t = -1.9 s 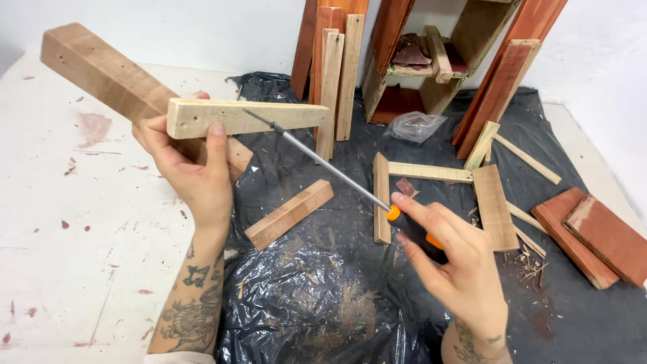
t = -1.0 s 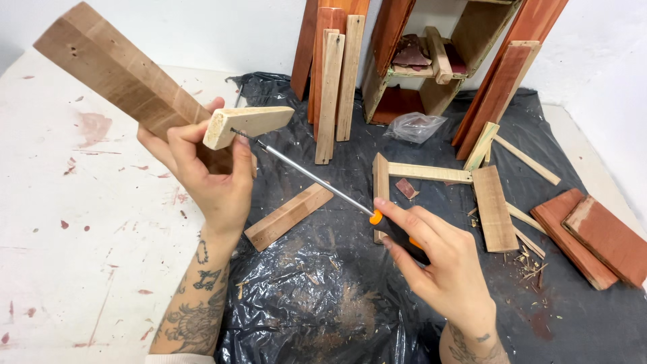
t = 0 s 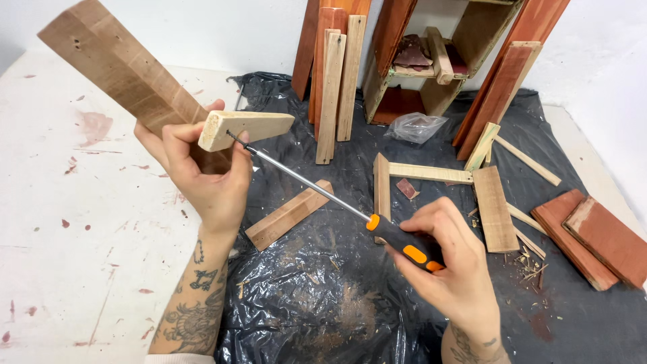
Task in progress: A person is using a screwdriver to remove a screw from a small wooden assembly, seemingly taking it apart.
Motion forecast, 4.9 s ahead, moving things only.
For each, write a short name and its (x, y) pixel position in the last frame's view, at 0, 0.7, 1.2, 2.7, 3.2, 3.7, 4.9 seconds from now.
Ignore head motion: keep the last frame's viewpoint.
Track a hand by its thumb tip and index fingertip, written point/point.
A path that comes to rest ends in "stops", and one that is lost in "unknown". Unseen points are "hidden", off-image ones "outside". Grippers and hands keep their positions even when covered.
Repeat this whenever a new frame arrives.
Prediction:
thick brown wooden block: (139, 81) (140, 83) (142, 83) (132, 75) (132, 77) (135, 79) (277, 144)
pale wooden slat: (247, 127) (248, 129) (249, 129) (247, 132) (247, 133) (247, 131) (316, 159)
long screwdriver with black and orange handle: (354, 210) (356, 212) (359, 209) (356, 211) (361, 212) (363, 210) (324, 242)
black screw: (236, 138) (237, 137) (240, 138) (237, 141) (238, 141) (241, 138) (282, 141)
left hand: (242, 132)/(212, 133) (241, 134)/(212, 137) (245, 133)/(215, 134) (240, 139)/(212, 141) (240, 140)/(211, 138) (242, 141)/(215, 132) (307, 157)/(281, 129)
right hand: (387, 249)/(404, 232) (394, 253)/(405, 229) (392, 247)/(410, 226) (405, 241)/(399, 226) (394, 253)/(406, 226) (390, 250)/(420, 234) (352, 199)/(337, 182)

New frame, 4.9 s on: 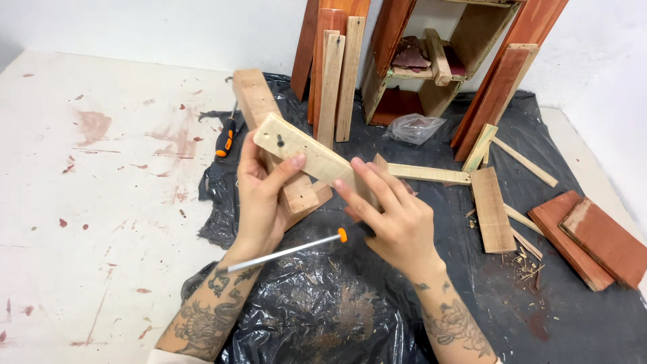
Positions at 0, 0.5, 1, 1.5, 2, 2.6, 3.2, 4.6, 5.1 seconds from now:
thick brown wooden block: (275, 144) (281, 138) (274, 134) (268, 148) (242, 158) (247, 161) (256, 124) (311, 177) (311, 176)
pale wooden slat: (313, 159) (357, 176) (327, 207) (325, 207) (313, 211) (301, 202) (306, 211) (410, 148) (406, 152)
long screwdriver with black and orange handle: (321, 242) (384, 242) (358, 262) (350, 247) (338, 249) (326, 244) (326, 258) (409, 234) (405, 238)
black screw: (280, 141) (338, 162) (300, 203) (307, 202) (302, 200) (288, 184) (300, 211) (416, 146) (411, 152)
left hand: (305, 157)/(279, 129) (258, 135)/(238, 94) (263, 135)/(251, 94) (259, 141)/(284, 120) (251, 165)/(258, 129) (266, 161)/(247, 143) (230, 134)/(273, 104) (286, 202)/(322, 164) (288, 204)/(323, 161)
right hand: (350, 198)/(334, 182) (389, 198)/(377, 184) (370, 213)/(349, 206) (362, 216)/(339, 205) (337, 231)/(326, 209) (327, 236)/(317, 209) (343, 206)/(325, 201) (415, 174)/(429, 158) (408, 179)/(425, 161)

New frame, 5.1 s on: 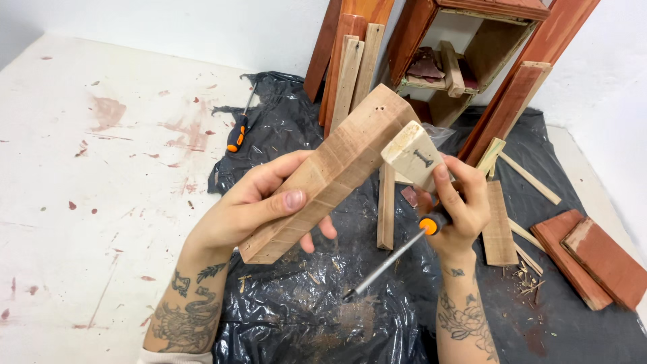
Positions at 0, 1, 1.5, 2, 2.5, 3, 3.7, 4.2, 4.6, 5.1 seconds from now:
thick brown wooden block: (328, 174) (334, 185) (334, 186) (374, 227) (369, 218) (259, 134) (234, 156) (234, 154) (255, 163) (272, 153)
pale wooden slat: (418, 159) (426, 165) (427, 164) (469, 216) (447, 203) (470, 156) (383, 199) (369, 191) (363, 174) (368, 168)
long screwdriver with black and orange handle: (411, 243) (418, 249) (422, 243) (409, 250) (405, 247) (424, 256) (489, 240) (440, 248) (367, 254) (335, 248)
black screw: (423, 159) (436, 170) (435, 168) (489, 227) (467, 214) (427, 181) (365, 128) (368, 125) (371, 123) (370, 148)
left hand: (305, 199)/(339, 160) (308, 212)/(344, 175) (310, 212)/(345, 177) (343, 260)/(379, 216) (346, 248)/(377, 222) (289, 152)/(278, 100) (266, 178)/(225, 133) (265, 171)/(214, 138) (286, 178)/(243, 144) (282, 193)/(255, 148)
right hand: (418, 185)/(436, 169) (433, 190)/(452, 170) (439, 185)/(451, 167) (441, 187)/(440, 168) (423, 190)/(437, 184) (420, 187)/(463, 177) (394, 242)/(379, 187) (370, 233)/(375, 181) (355, 220)/(373, 178) (363, 203)/(377, 184)

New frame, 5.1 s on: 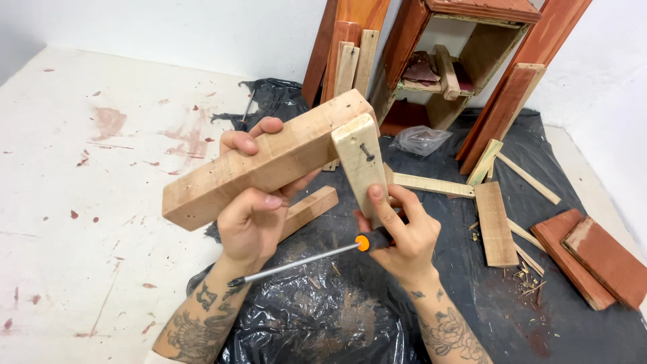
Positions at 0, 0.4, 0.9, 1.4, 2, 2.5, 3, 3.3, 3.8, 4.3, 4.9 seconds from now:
thick brown wooden block: (269, 160) (281, 176) (290, 211) (309, 238) (318, 272) (316, 275) (304, 209) (352, 285) (352, 282) (349, 279) (292, 155)
pale wooden slat: (365, 172) (373, 191) (411, 236) (425, 258) (421, 237) (424, 237) (412, 198) (421, 216) (421, 215) (414, 211) (391, 157)
long screwdriver with black and orange handle: (334, 253) (341, 257) (355, 268) (356, 270) (316, 318) (324, 320) (356, 276) (346, 291) (329, 320) (309, 351) (361, 226)
black screw: (367, 153) (380, 200) (417, 260) (429, 277) hidden hidden (430, 214) hidden hidden hidden (402, 138)
left hand: (280, 199)/(252, 155) (274, 215)/(249, 166) (291, 246)/(250, 209) (309, 265)/(278, 239) (249, 305)/(295, 283) (246, 303)/(294, 285) (319, 249)/(286, 216) (302, 303)/(335, 301) (302, 298)/(330, 299) (296, 297)/(324, 299) (248, 219)/(278, 107)
right hand: (361, 207)/(375, 188) (380, 203)/(385, 196) (377, 203)/(409, 202) (418, 195)/(418, 197) (371, 234)/(423, 201) (378, 235)/(425, 204) (378, 217)/(418, 202) (400, 208)/(412, 175) (378, 213)/(413, 179) (381, 200)/(408, 185) (375, 192)/(408, 162)

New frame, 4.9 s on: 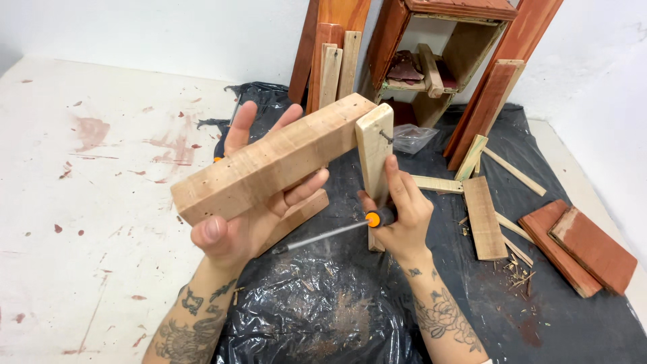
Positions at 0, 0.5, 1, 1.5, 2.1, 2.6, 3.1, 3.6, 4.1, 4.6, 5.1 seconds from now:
thick brown wooden block: (273, 160) (287, 144) (364, 155) (313, 105) (306, 108) (286, 131) (274, 128) (282, 120) (271, 126) (277, 110) (284, 122)
pale wooden slat: (376, 157) (378, 148) (390, 147) (333, 187) (335, 201) (333, 208) (330, 204) (330, 202) (334, 197) (333, 206) (338, 210)
long screwdriver with black and orange handle: (350, 226) (352, 208) (360, 221) (341, 263) (378, 265) (393, 257) (376, 260) (376, 261) (374, 261) (380, 275) (394, 264)
black screw: (386, 138) (386, 122) (402, 127) (329, 175) (330, 165) (327, 166) (324, 167) (328, 166) (333, 165) stops
left hand: (229, 227)/(258, 112) (207, 169)/(292, 115) (288, 166)/(317, 137) (261, 159)/(281, 124) (277, 177)/(288, 143) (274, 182)/(281, 155) (276, 181)/(277, 154) (270, 181)/(275, 147) (283, 195)/(273, 144) (286, 192)/(268, 142) (295, 192)/(267, 135)
right hand: (363, 192)/(393, 161) (363, 186)/(393, 151) (373, 187)/(402, 153) (347, 215)/(348, 185) (339, 241)/(342, 191) (343, 251)/(337, 196) (338, 245)/(336, 197) (336, 242)/(336, 196) (343, 240)/(343, 195) (339, 252)/(338, 202) (343, 257)/(340, 201)

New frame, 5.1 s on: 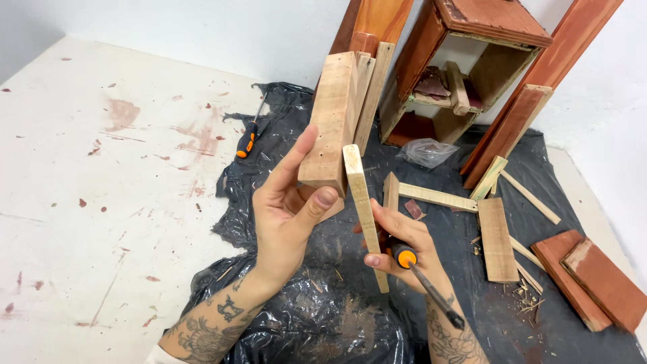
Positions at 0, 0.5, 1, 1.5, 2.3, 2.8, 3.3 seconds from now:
thick brown wooden block: (330, 123) (330, 123) (356, 113) (389, 112) (402, 105) (400, 105) (364, 94)
pale wooden slat: (365, 214) (362, 206) (365, 204) (365, 211) (367, 212) (367, 214) (343, 207)
long screwdriver with black and orange handle: (418, 274) (393, 279) (378, 274) (370, 278) (365, 275) (366, 276) (343, 258)
black screw: (363, 172) (364, 173) (369, 193) (365, 211) (365, 214) (365, 216) (317, 205)
left hand: (333, 192)/(311, 134) (333, 192)/(311, 132) (342, 209)/(322, 138) (332, 223)/(330, 148) (334, 218)/(344, 179) (334, 219)/(344, 184) (315, 175)/(299, 167)
right hand: (366, 262)/(369, 206) (363, 251)/(370, 203) (370, 234)/(381, 202) (383, 228)/(387, 209) (385, 223)/(387, 209) (383, 225)/(387, 209) (378, 221)/(359, 204)

